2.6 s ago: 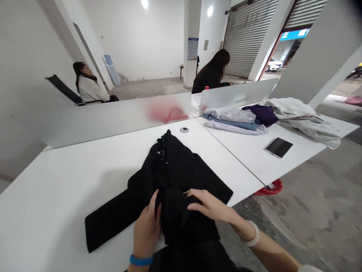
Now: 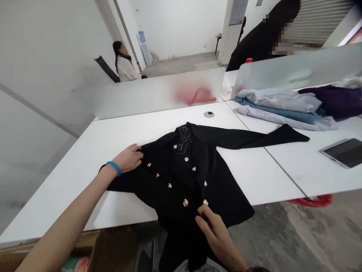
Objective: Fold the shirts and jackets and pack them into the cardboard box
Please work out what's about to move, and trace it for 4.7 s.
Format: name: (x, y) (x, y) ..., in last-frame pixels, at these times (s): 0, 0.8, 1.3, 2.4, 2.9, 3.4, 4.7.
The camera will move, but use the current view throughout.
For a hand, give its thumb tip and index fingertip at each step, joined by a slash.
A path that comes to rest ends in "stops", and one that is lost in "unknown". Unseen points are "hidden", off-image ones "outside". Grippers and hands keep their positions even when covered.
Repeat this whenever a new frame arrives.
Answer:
left hand: (141, 160)/(143, 161) (145, 152)/(144, 152) (152, 138)/(152, 136) (171, 131)/(172, 130) (168, 137)/(172, 137) (125, 152)/(126, 147) (161, 219)/(157, 203)
right hand: (197, 216)/(201, 226) (200, 223)/(195, 220) (204, 223)/(200, 218) (202, 218)/(199, 228) (187, 225)/(182, 235) unknown

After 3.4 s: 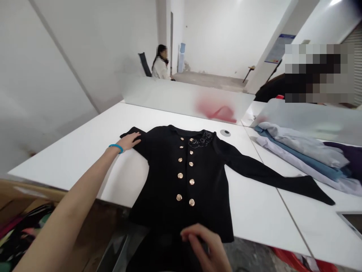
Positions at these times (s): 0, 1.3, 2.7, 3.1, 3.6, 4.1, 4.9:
black jacket with gold buttons: (186, 178) (187, 179) (182, 162) (182, 163) (180, 163) (180, 163) (177, 166)
left hand: (139, 138)/(141, 134) (153, 212)/(156, 194) (182, 126)/(183, 126) (186, 129)/(182, 129) (189, 126)/(187, 128) (182, 127)/(180, 128) (210, 225)/(221, 206)

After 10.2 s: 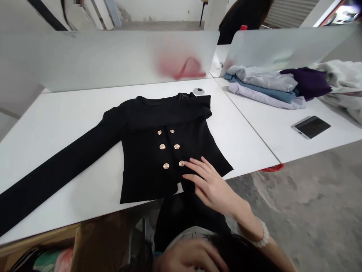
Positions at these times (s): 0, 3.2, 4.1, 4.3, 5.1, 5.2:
black jacket with gold buttons: (170, 147) (179, 141) (175, 152) (175, 152) (175, 152) (170, 135)
left hand: outside (193, 97)/(193, 93) (161, 115)/(161, 110) (141, 114)/(140, 110) (147, 108)/(141, 102) (166, 111)/(164, 105)
right hand: (196, 184)/(182, 177) (261, 86)/(255, 81) (200, 118)/(195, 110) (192, 115)/(190, 106) (277, 131)/(280, 130) (280, 147)/(286, 148)

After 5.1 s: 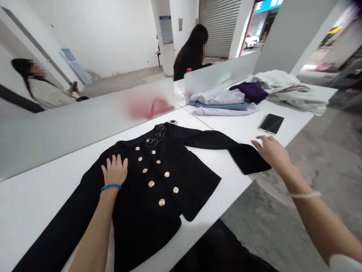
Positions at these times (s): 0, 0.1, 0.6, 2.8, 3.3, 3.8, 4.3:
black jacket with gold buttons: (156, 178) (158, 177) (153, 182) (154, 188) (156, 185) (161, 181) (162, 181)
left hand: (127, 159)/(120, 154) (147, 155)/(144, 149) (193, 172)/(189, 157) (140, 147)/(137, 135) (96, 137)/(113, 128) (68, 167)/(101, 149) (122, 179)/(119, 173)
right hand: (250, 140)/(252, 138) (260, 154)/(265, 151) (300, 165)/(288, 163) unknown

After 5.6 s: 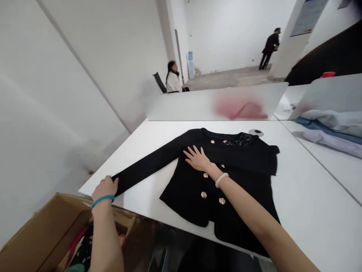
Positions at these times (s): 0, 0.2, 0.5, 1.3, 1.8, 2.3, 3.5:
black jacket with gold buttons: (218, 178) (219, 176) (215, 178) (215, 178) (216, 181) (212, 177) (210, 177)
left hand: (119, 175)/(113, 176) (108, 190)/(96, 192) (111, 171)/(106, 165) (219, 168)/(226, 168) (220, 166)/(222, 159) (195, 150)/(191, 145) (202, 154)/(200, 146)
right hand: (186, 159)/(184, 151) (187, 160)/(184, 151) (186, 159)/(184, 151) (209, 137)/(215, 133) (213, 137)/(201, 125) (272, 147)/(256, 144) (273, 153)/(264, 148)

